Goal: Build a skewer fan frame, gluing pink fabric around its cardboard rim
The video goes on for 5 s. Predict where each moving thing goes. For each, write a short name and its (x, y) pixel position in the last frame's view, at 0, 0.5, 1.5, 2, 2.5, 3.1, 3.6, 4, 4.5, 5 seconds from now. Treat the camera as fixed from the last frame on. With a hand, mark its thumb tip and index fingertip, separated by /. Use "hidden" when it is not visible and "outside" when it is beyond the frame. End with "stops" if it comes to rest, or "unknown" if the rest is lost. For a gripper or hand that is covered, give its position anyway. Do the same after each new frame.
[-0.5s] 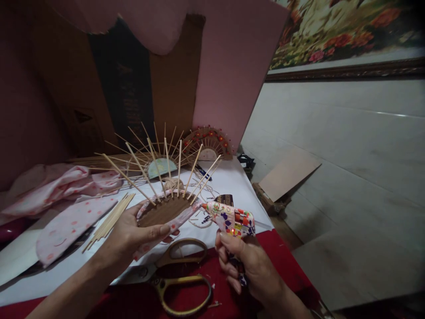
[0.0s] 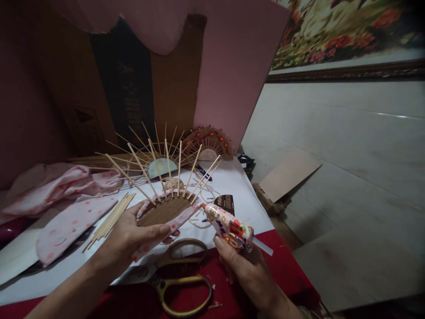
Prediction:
floral-patterned hot glue gun: hidden hidden (220, 237) (228, 235) (230, 234) (232, 232) (231, 230) (233, 229) (223, 232) (224, 232)

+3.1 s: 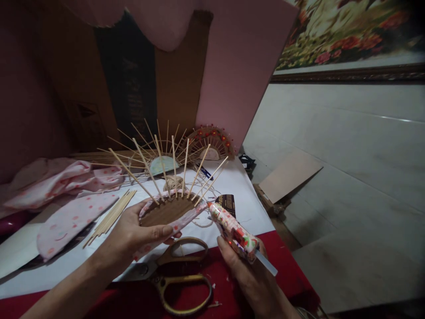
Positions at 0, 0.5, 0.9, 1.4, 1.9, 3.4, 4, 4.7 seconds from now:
floral-patterned hot glue gun: (234, 232) (233, 230) (234, 229) (225, 232) (225, 232) (232, 227) (231, 224) (238, 226)
right hand: (225, 245)/(218, 236) (225, 254)/(217, 239) (225, 252)/(219, 235) (217, 250)/(207, 243) (219, 252)/(207, 241) (222, 242)/(214, 232) (223, 245)/(213, 232) (228, 244)/(218, 233)

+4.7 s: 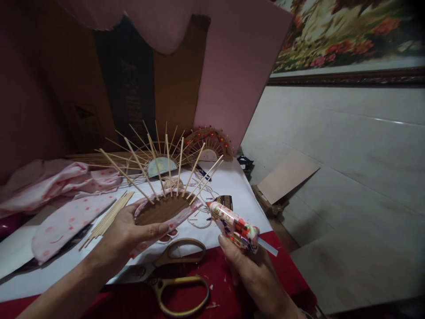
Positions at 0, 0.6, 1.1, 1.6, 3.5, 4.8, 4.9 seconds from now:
cardboard skewer fan frame with pink fabric rim: (163, 210) (163, 209) (157, 203) (155, 201) hidden (162, 206) (163, 207)
floral-patterned hot glue gun: (234, 226) (240, 228) (238, 207) (226, 220) (256, 238) stops
left hand: (174, 222)/(173, 198) (172, 224)/(171, 196) (169, 216)/(163, 196) (168, 213)/(160, 195) unknown
right hand: (225, 244)/(215, 233) (227, 247)/(218, 237) (235, 219)/(233, 209) (232, 231)/(233, 224) (217, 193)/(212, 194) (205, 202)/(204, 202) (206, 202)/(204, 201)

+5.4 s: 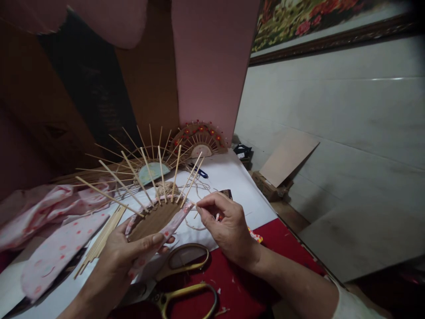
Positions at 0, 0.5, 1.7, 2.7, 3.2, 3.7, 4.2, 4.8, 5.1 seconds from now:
left hand: (169, 234)/(159, 209) (170, 232)/(157, 202) (171, 233)/(161, 205) (174, 237)/(171, 219) (170, 233)/(165, 211) (172, 236)/(166, 208) (174, 236)/(169, 207) (172, 235)/(167, 220) (173, 233)/(169, 216)
right hand: (201, 209)/(197, 210) (200, 208)/(196, 209) (199, 202)/(193, 212) (195, 210)/(194, 215) (208, 191)/(198, 204) (200, 211)/(199, 211) (203, 212)/(199, 215) (203, 213)/(198, 217) (200, 211)/(197, 212)

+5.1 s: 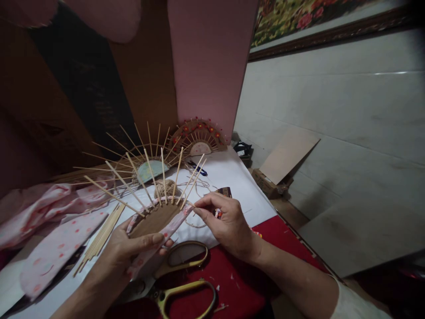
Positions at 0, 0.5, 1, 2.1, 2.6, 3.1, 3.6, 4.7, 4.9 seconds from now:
cardboard skewer fan frame with pink fabric rim: (156, 222) (155, 219) (145, 216) (148, 221) stops
left hand: (170, 232)/(166, 215) (166, 236)/(163, 225) (160, 229)/(147, 211) (164, 229)/(158, 205) (167, 229)/(160, 204) (166, 232)/(158, 205) (162, 229)/(160, 212) (167, 228)/(158, 213) (166, 229)/(157, 212)
right hand: (198, 209)/(195, 211) (197, 206)/(196, 209) (205, 204)/(200, 209) (197, 195)/(195, 195) (196, 199)/(196, 208) (199, 196)/(197, 208) (200, 195)/(202, 197) (204, 195)/(203, 194) (203, 194)/(202, 193)

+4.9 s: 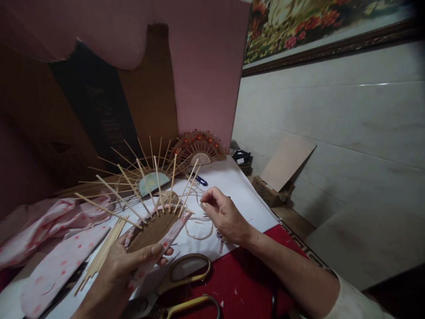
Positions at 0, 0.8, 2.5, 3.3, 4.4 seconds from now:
left hand: (170, 241)/(161, 224) (169, 241)/(162, 224) (168, 237)/(155, 216) (167, 237)/(155, 217) (171, 240)/(164, 214)
right hand: (204, 204)/(204, 204) (203, 203)/(203, 210) (210, 198)/(213, 209) (211, 199)/(207, 201) (202, 224)/(186, 217)

